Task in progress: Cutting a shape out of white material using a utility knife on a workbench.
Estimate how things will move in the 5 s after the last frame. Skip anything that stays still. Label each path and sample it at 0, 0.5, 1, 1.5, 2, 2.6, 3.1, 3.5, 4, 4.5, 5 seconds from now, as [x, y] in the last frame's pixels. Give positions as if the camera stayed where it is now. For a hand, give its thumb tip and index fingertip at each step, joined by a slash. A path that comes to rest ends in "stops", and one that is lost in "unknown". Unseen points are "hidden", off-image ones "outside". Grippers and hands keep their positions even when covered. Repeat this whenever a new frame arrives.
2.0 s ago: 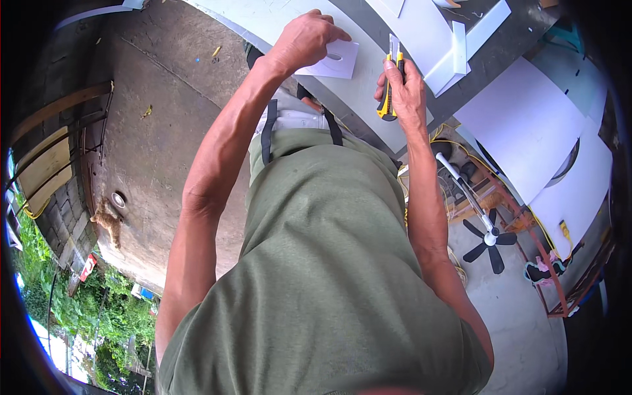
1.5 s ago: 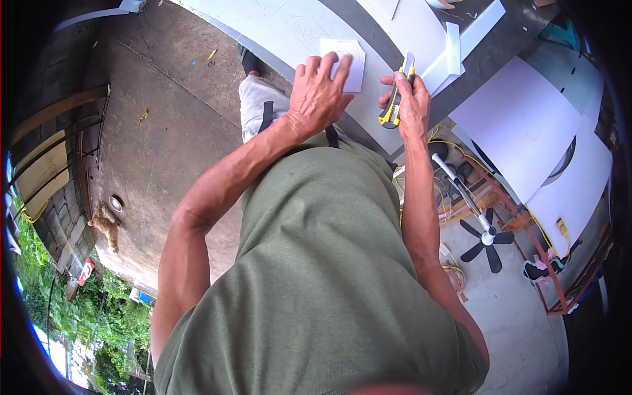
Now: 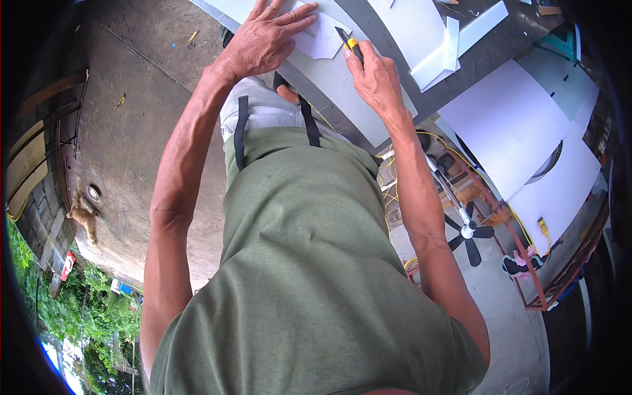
yellow and black utility knife: [358, 53] [353, 49] [353, 47] [351, 46] [350, 46] [346, 40] [344, 41] [344, 42] [345, 44] [345, 46] [346, 49]
left hand: [289, 42]/[314, 17] [305, 48]/[318, 16] unknown

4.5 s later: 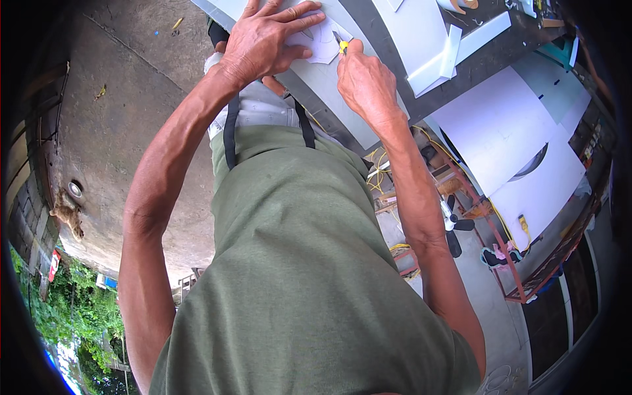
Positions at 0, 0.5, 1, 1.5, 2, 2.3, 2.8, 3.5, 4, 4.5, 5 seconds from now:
yellow and black utility knife: [346, 48] [346, 51] [353, 52] [347, 55] [346, 60] [345, 61] [345, 66] [366, 59] [359, 62] [361, 65] [357, 70]
small white sheet with oval cutout: [321, 41] [322, 41] [325, 48] [325, 50] [325, 51] [326, 51] [326, 51] [338, 64] hidden hidden hidden
right hand: [343, 59]/[354, 62] [339, 61]/[354, 62] [351, 59]/[364, 55] [345, 65]/[359, 67] [339, 68]/[354, 73] [341, 76]/[354, 75] [337, 72]/[352, 78] [368, 65]/[378, 63] [361, 70]/[373, 68] [361, 73]/[372, 73] [350, 78]/[363, 81]

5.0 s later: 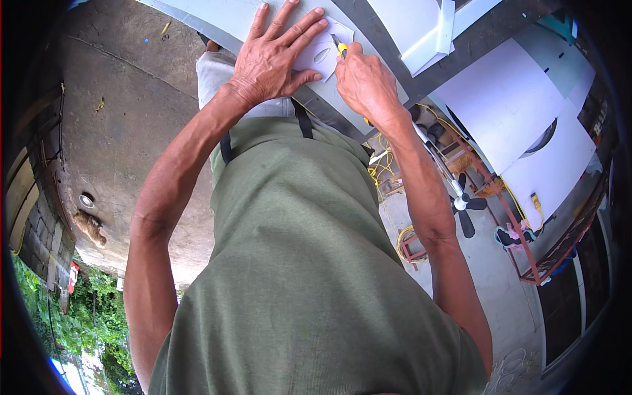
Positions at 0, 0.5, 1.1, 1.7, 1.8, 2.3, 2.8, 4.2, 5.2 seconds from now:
small white sheet with oval cutout: hidden [328, 50] [331, 47] [330, 46] [331, 46] [329, 49] [330, 49] [338, 42] [340, 41]

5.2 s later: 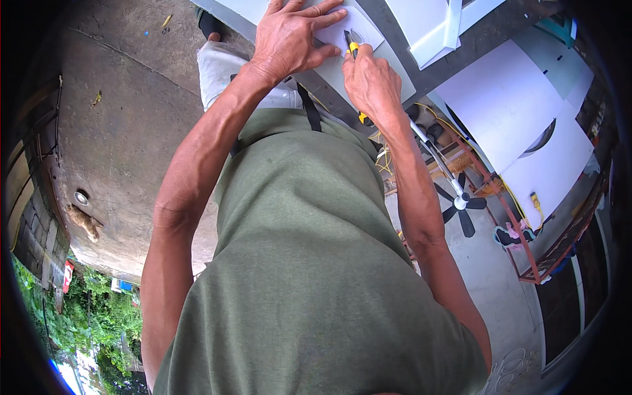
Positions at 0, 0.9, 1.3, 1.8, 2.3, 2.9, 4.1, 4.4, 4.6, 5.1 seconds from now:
right hand: [346, 57]/[362, 62] [350, 63]/[364, 66] [352, 64]/[367, 67] [356, 68]/[371, 71] [353, 67]/[367, 68] [345, 57]/[359, 62] [346, 60]/[361, 66] [343, 60]/[358, 65] [342, 61]/[357, 67] [344, 65]/[358, 71]

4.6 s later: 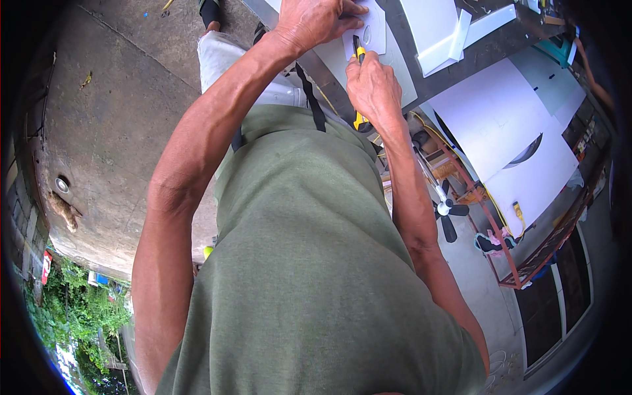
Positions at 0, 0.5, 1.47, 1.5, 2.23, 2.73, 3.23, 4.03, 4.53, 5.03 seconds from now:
yellow and black utility knife: [361, 60] [361, 61] [363, 66] [362, 66] [374, 82] [368, 65] [366, 63] [367, 48] stops
small white sheet with oval cutout: [365, 31] [365, 31] [366, 33] [365, 32] [368, 25] [365, 26] [365, 26] [362, 19] hidden hidden
left hand: [360, 25]/[361, 10] [359, 24]/[362, 10] [360, 23]/[361, 10] [359, 23]/[362, 10] [336, 43]/[360, 10] [335, 50]/[361, 8] [335, 51]/[361, 7] [324, 34]/outside unknown
right hand: [352, 60]/[364, 67] [353, 64]/[365, 72] [356, 70]/[368, 75] [357, 71]/[369, 75] [357, 57]/[364, 72] [357, 61]/[372, 68] [359, 67]/[374, 70] [356, 51]/[369, 56] stops

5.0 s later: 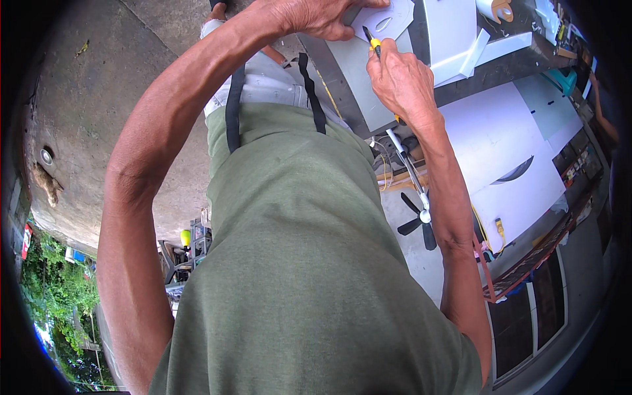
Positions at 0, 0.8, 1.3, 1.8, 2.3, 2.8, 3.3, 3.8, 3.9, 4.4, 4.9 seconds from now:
yellow and black utility knife: [378, 51] [382, 53] [372, 45] [371, 42] [372, 41] [396, 66] [391, 54] [391, 55] [393, 47] [391, 39] [392, 37]
small white sheet with oval cutout: hidden [382, 18] [383, 10] [383, 11] [382, 11] [380, 15] [359, 20] [364, 17] [360, 15] hidden hidden
right hand: [372, 57]/[385, 60] [372, 49]/[385, 56] [362, 38]/[371, 51] [361, 43]/[375, 50] [363, 45]/[378, 50] [384, 59]/[393, 70] [407, 34]/[392, 38] [384, 40]/[385, 51] [385, 37]/[389, 48] [383, 33]/[391, 42] [382, 29]/[391, 37]

